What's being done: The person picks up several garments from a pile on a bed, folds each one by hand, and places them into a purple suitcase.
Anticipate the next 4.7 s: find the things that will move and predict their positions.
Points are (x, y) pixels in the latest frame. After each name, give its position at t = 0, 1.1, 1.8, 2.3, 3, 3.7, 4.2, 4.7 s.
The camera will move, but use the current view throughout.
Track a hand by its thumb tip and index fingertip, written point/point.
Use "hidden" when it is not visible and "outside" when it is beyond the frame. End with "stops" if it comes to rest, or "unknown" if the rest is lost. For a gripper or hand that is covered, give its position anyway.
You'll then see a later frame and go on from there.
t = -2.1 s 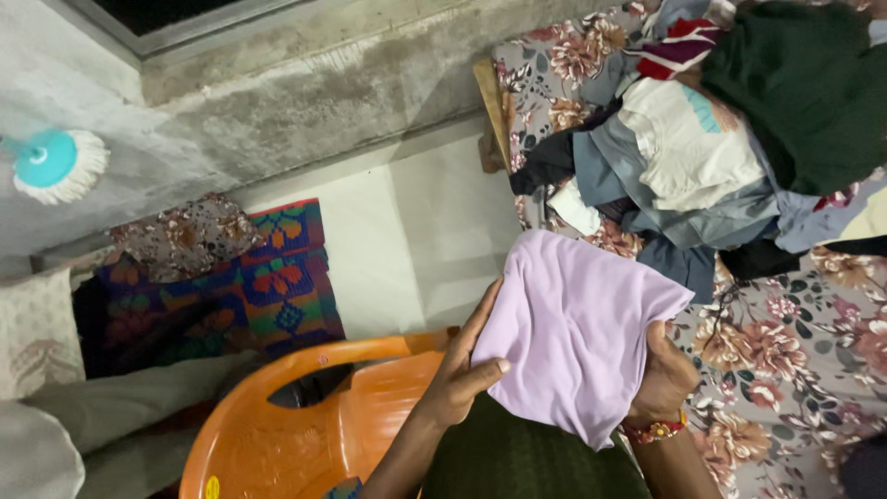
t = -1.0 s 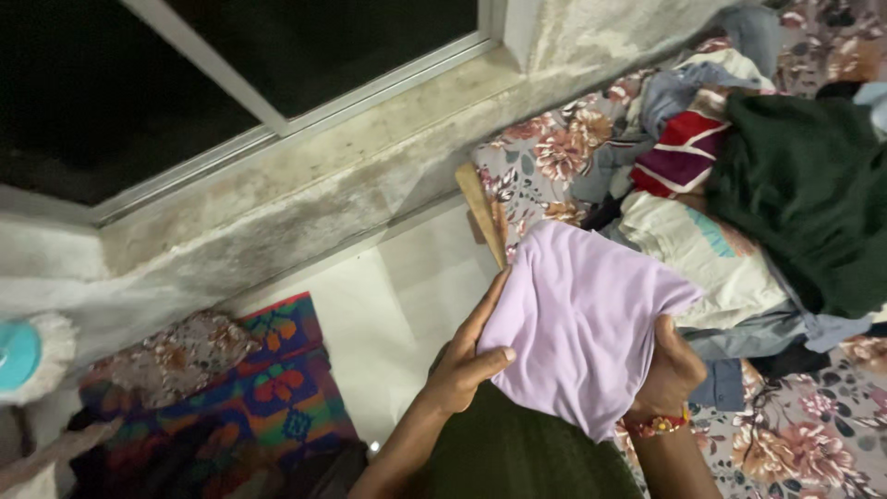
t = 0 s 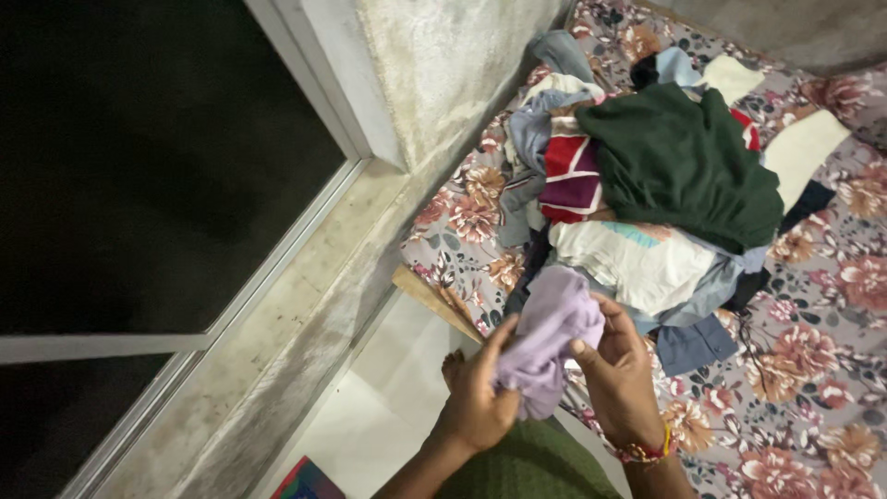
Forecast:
lilac shirt with STRONGER print: (552, 337) (601, 366) (631, 421) (673, 351) (681, 333) (662, 297) (658, 306) (640, 289)
left hand: (508, 386)/(509, 320) (491, 351)/(492, 318) (551, 394)/(568, 361) (513, 308)/(528, 273) (507, 282)/(513, 253) (499, 261)/(498, 245) (552, 328)/(541, 299) (544, 336)/(517, 296)
right hand: (574, 344)/(585, 300) (722, 406)/(725, 382) (727, 414)/(721, 412) (809, 384)/(833, 402) (814, 368)/(853, 336) (755, 321)/(823, 281) (700, 306)/(742, 238) (724, 341)/(772, 252)

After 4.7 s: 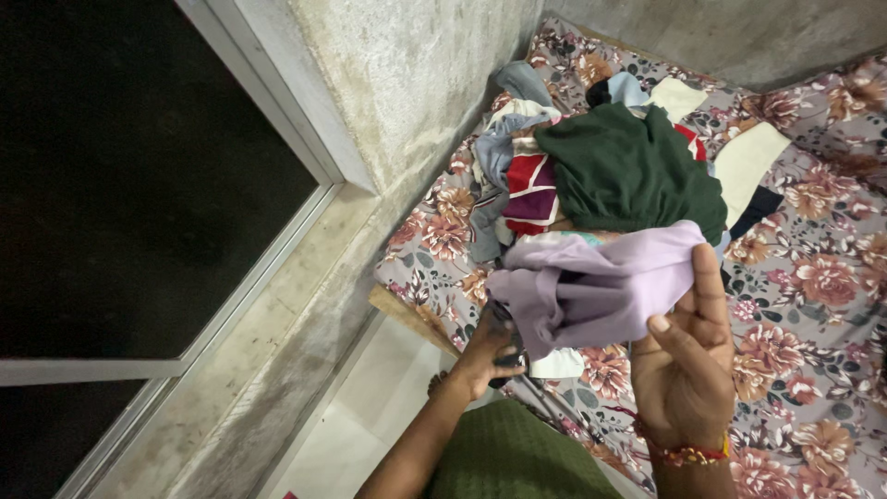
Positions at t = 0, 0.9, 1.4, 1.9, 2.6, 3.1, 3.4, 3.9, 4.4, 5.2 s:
lilac shirt with STRONGER print: (596, 288) (497, 289) (488, 318) (545, 320) (616, 310) (636, 350) (632, 334) (689, 196) (605, 242) (605, 242)
left hand: (515, 341)/(490, 305) (470, 273)/(466, 247) (506, 336)/(510, 316) (503, 306)/(495, 296) (496, 315)/(498, 289) (542, 342)/(543, 295) (534, 318)/(543, 275) (549, 37)/outside (560, 347)/(570, 332) outside
right hand: (657, 326)/(694, 244) (607, 370)/(619, 350) (562, 332)/(578, 294) (604, 315)/(605, 279) (756, 332)/(770, 333) (707, 377)/(802, 331) (765, 373)/(807, 337) outside (686, 434)/(727, 429) outside

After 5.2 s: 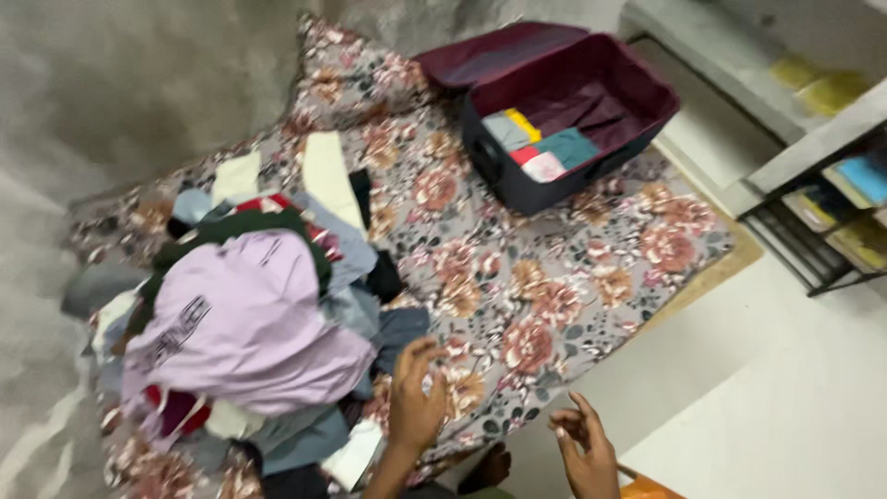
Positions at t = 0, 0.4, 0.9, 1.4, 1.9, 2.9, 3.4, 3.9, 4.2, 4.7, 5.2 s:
left hand: (439, 368)/(440, 348) (563, 358)/(569, 341) (661, 273)/(671, 251) (790, 225)/(813, 202) outside outside outside outside outside outside (675, 23)/(656, 16)
right hand: (560, 428)/(573, 391) (664, 436)/(682, 405) (739, 348)/(752, 331) (859, 258)/(868, 241) outside outside outside outside outside (750, 8)/outside (665, 29)/(660, 28)

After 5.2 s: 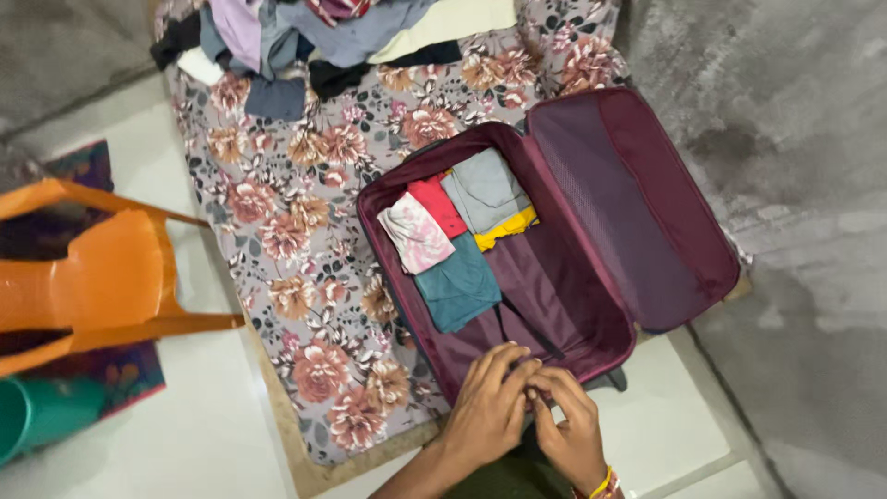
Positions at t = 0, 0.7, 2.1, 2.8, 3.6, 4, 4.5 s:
pink and white tie-dye garment: (414, 233) (414, 233) (457, 257) (509, 330) outside outside outside
left hand: (524, 400)/(536, 364) (490, 319)/(478, 292) (471, 313)/(457, 296) (484, 329)/(491, 311) outside outside outside
right hand: (537, 397)/(532, 382) (502, 287)/(492, 275) (485, 272)/(478, 261) (565, 361)/(546, 317) outside/(523, 488) outside outside

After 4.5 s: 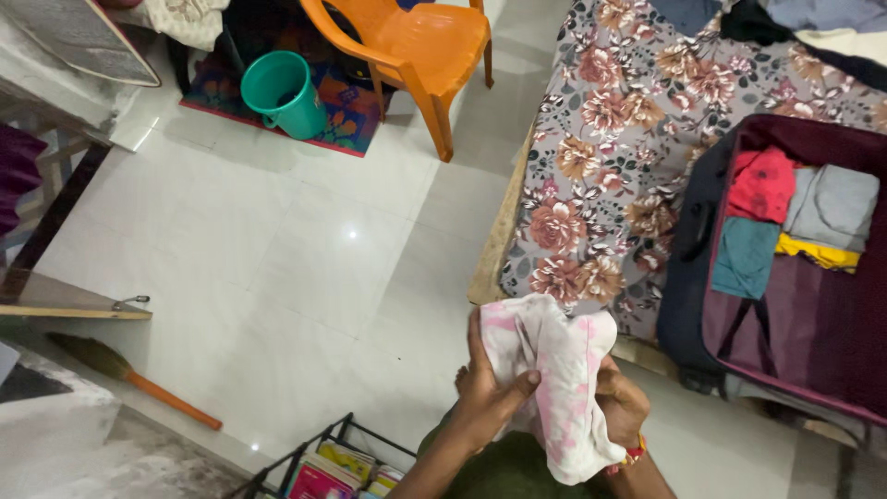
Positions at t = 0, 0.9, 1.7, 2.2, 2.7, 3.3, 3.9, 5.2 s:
pink and white tie-dye garment: (554, 374) (457, 135) outside outside outside outside outside outside
left hand: (541, 380)/(480, 311) (412, 126)/(413, 129) (454, 7)/(457, 16) outside outside outside outside outside
right hand: (592, 384)/(557, 332) (510, 150)/(504, 119) outside outside outside outside outside outside

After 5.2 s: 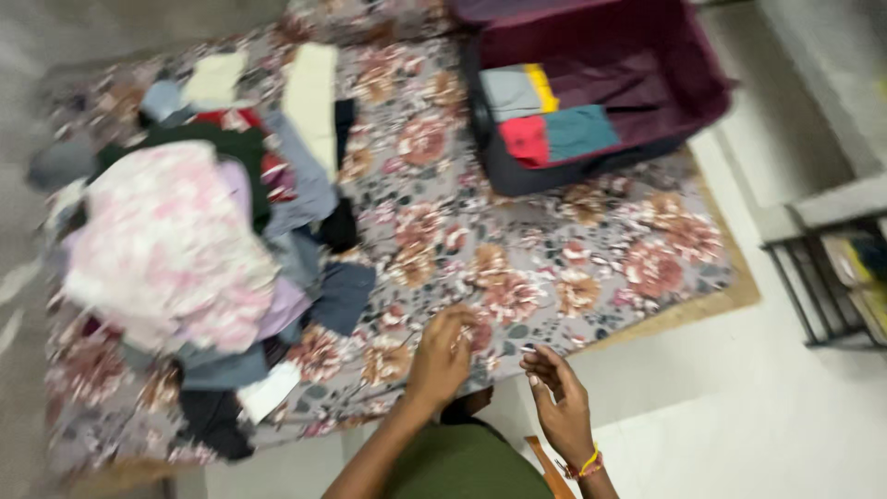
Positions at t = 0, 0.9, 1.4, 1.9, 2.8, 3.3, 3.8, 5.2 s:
left hand: (464, 337)/(473, 321) (732, 330)/(765, 312) outside outside outside outside outside (640, 103)/(617, 105)
right hand: (533, 377)/(536, 347) (800, 363)/(811, 342) outside outside outside outside outside (648, 74)/(626, 79)

